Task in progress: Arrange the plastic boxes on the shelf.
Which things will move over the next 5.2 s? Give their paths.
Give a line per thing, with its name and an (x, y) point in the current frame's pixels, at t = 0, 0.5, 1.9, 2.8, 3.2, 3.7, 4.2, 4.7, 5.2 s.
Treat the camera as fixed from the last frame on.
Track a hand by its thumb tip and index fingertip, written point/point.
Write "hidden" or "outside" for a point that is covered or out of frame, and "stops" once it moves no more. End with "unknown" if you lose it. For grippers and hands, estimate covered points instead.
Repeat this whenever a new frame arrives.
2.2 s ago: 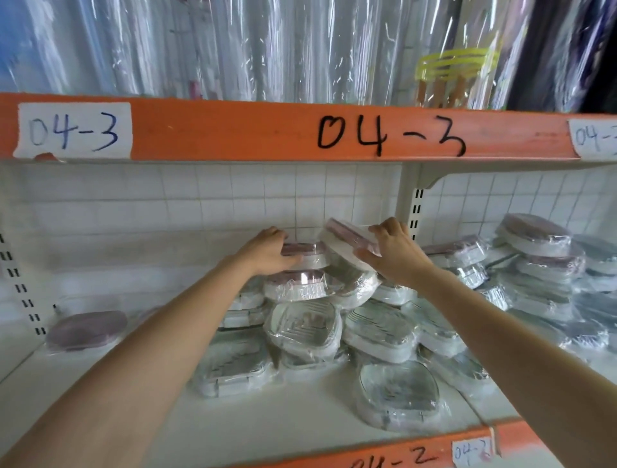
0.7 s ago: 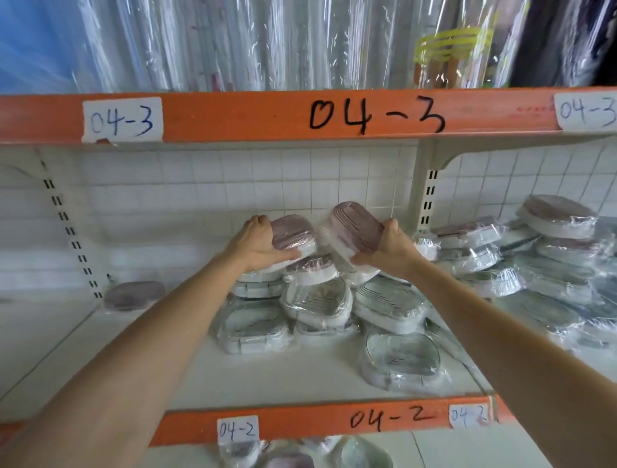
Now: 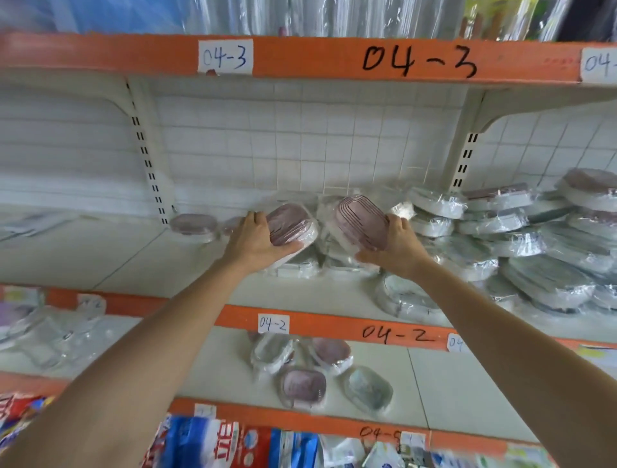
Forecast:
pink-lidded plastic box: (290, 226) (302, 344) (390, 346) (378, 358) stops
pink-lidded plastic box: (359, 224) (376, 331) (432, 375) (417, 385) stops
green-lidded plastic box: (392, 217) (392, 217) (392, 217) (392, 217) (392, 217) (392, 217) (392, 217) (392, 217) (383, 204)
left hand: (300, 242)/(265, 216) (312, 375)/(277, 318) (395, 363)/(376, 329) (380, 384)/(368, 379) (369, 422)/(351, 412) (348, 415)/(336, 419) (359, 307)/(345, 304) (365, 203)/(346, 200) (368, 197)/(334, 205)
right hand: (354, 255)/(384, 216) (374, 378)/(401, 320) (428, 398)/(449, 379) (410, 410)/(420, 390) (423, 450)/(423, 421) (418, 434)/(410, 400) (426, 313)/(425, 285) (408, 230)/(415, 200) (373, 220)/(395, 188)

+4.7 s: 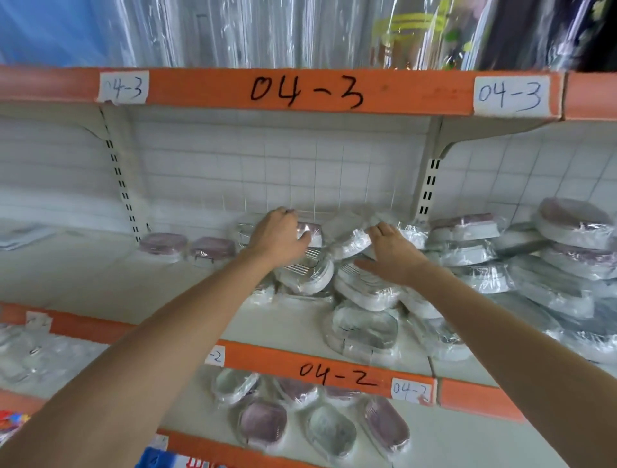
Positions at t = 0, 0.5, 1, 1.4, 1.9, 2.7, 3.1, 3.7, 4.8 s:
pink-lidded plastic box: (308, 234) (307, 237) (307, 239) (301, 221) (294, 252) (292, 340) (297, 335) (274, 434) (350, 412)
green-lidded plastic box: (347, 236) (340, 229) (342, 227) (345, 223) (348, 251) (361, 331) (361, 331) (368, 424) (397, 442)
left hand: (308, 228)/(292, 224) (322, 220)/(292, 228) (331, 237)/(307, 225) (319, 231)/(301, 212) (299, 273)/(279, 226) (294, 368)/(278, 301) (315, 355)/(275, 299) outside/(263, 377) (356, 431)/(335, 386)
right hand: (351, 258)/(364, 226) (325, 245)/(353, 212) (322, 247)/(360, 211) (337, 236)/(368, 207) (344, 271)/(373, 232) (356, 358)/(391, 313) (351, 362)/(392, 317) outside/(396, 404) outside/(423, 444)

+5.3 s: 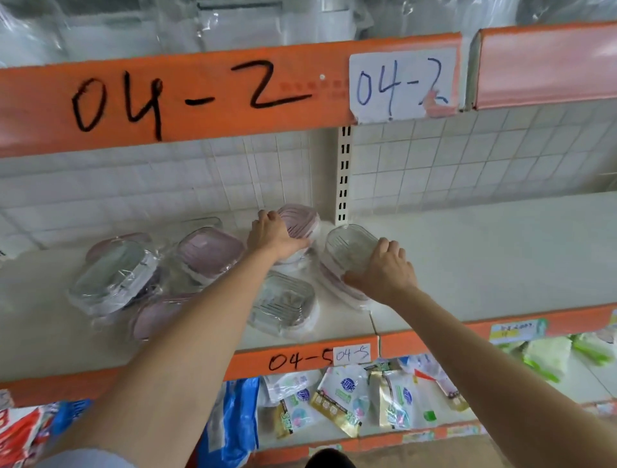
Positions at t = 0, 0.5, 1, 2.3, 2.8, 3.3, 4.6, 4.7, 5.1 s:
left hand: (311, 240)/(271, 211) (302, 235)/(264, 208) (212, 367)/(198, 341) outside outside outside outside outside outside
right hand: (342, 272)/(378, 243) (335, 267)/(358, 225) (300, 370)/(309, 309) outside outside outside outside outside outside

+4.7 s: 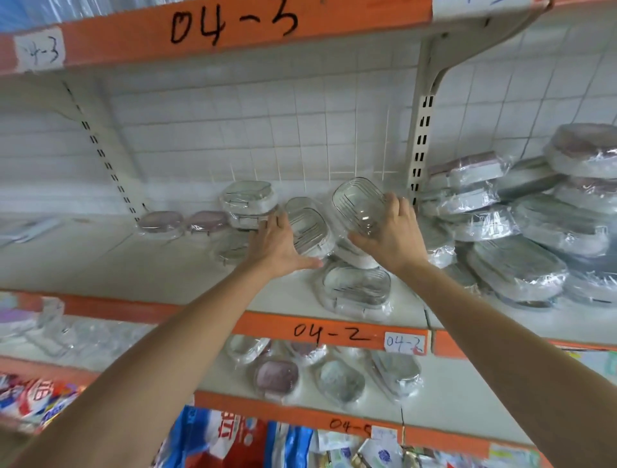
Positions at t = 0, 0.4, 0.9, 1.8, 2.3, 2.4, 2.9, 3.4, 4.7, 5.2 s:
green-lidded plastic box: (307, 229) (281, 294) (278, 415) (351, 389) (360, 372) (359, 370) (359, 369) (350, 371) stops
green-lidded plastic box: (360, 206) (343, 269) (359, 410) (411, 387) (439, 353) (434, 355) (432, 360) (436, 371) stops
left hand: (324, 263)/(281, 206) (299, 341)/(254, 273) outside/(260, 379) (359, 421)/(340, 362) (364, 400)/(352, 346) (364, 400)/(353, 342) (362, 396)/(352, 343) (361, 405)/(354, 344) (300, 372)/(282, 360) (332, 278)/(329, 250)
right hand: (348, 232)/(387, 191) (327, 307)/(373, 255) (348, 458)/(390, 385) (400, 407)/(433, 379) (425, 365)/(459, 354) (421, 365)/(454, 356) (422, 372)/(454, 356) (418, 392)/(426, 367) (357, 396)/(361, 353) (372, 266)/(384, 235)

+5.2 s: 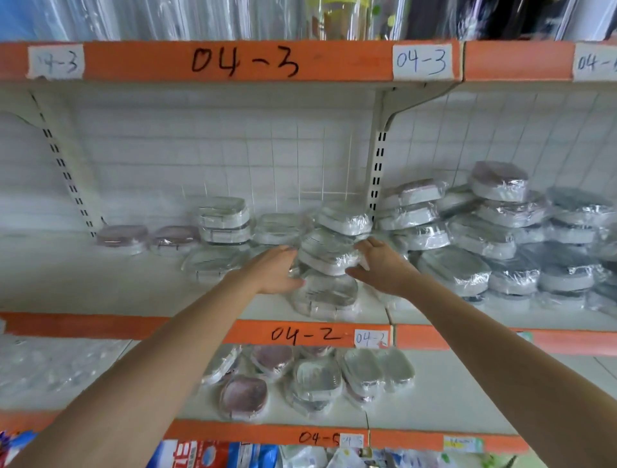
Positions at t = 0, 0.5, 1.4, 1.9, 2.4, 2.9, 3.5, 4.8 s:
green-lidded plastic box: (328, 252) (329, 251) (336, 256) (330, 248) (277, 250) (271, 288) (273, 432) (251, 381)
green-lidded plastic box: (344, 219) (341, 213) (347, 205) (354, 201) (322, 215) (331, 242) (361, 381) (319, 336)
left hand: (309, 280)/(304, 257) (320, 264)/(315, 224) (316, 268)/(338, 222) (318, 264)/(325, 222) (284, 272)/(259, 225) (276, 318)/(250, 259) outside/(249, 388) (262, 397)/(237, 364)
right hand: (344, 267)/(352, 242) (339, 224)/(352, 206) (335, 215)/(367, 186) (343, 213)/(373, 181) (316, 230)/(342, 199) (320, 267)/(353, 232) (348, 418)/(379, 364) (310, 351)/(336, 325)

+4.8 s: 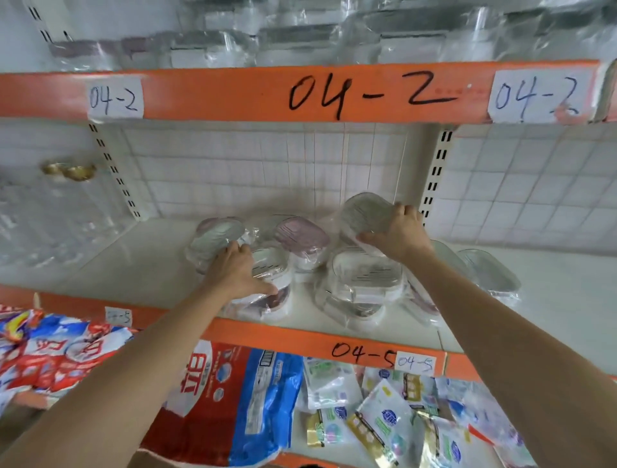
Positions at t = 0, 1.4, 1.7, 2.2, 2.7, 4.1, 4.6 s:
green-lidded plastic box: (265, 270) (252, 262) (252, 262) (252, 262) (252, 262) hidden hidden
green-lidded plastic box: (368, 219) (361, 177) (361, 177) (361, 177) hidden hidden hidden
green-lidded plastic box: (316, 19) (316, 19) (316, 19) (316, 19) (316, 19) (312, 20) outside
left hand: (278, 291)/(246, 247) (239, 316)/(208, 303) (176, 297)/(149, 293) outside/(157, 19) outside outside outside
right hand: (355, 233)/(396, 204) (303, 308)/(309, 273) (232, 270)/(249, 225) outside outside (302, 28)/outside outside

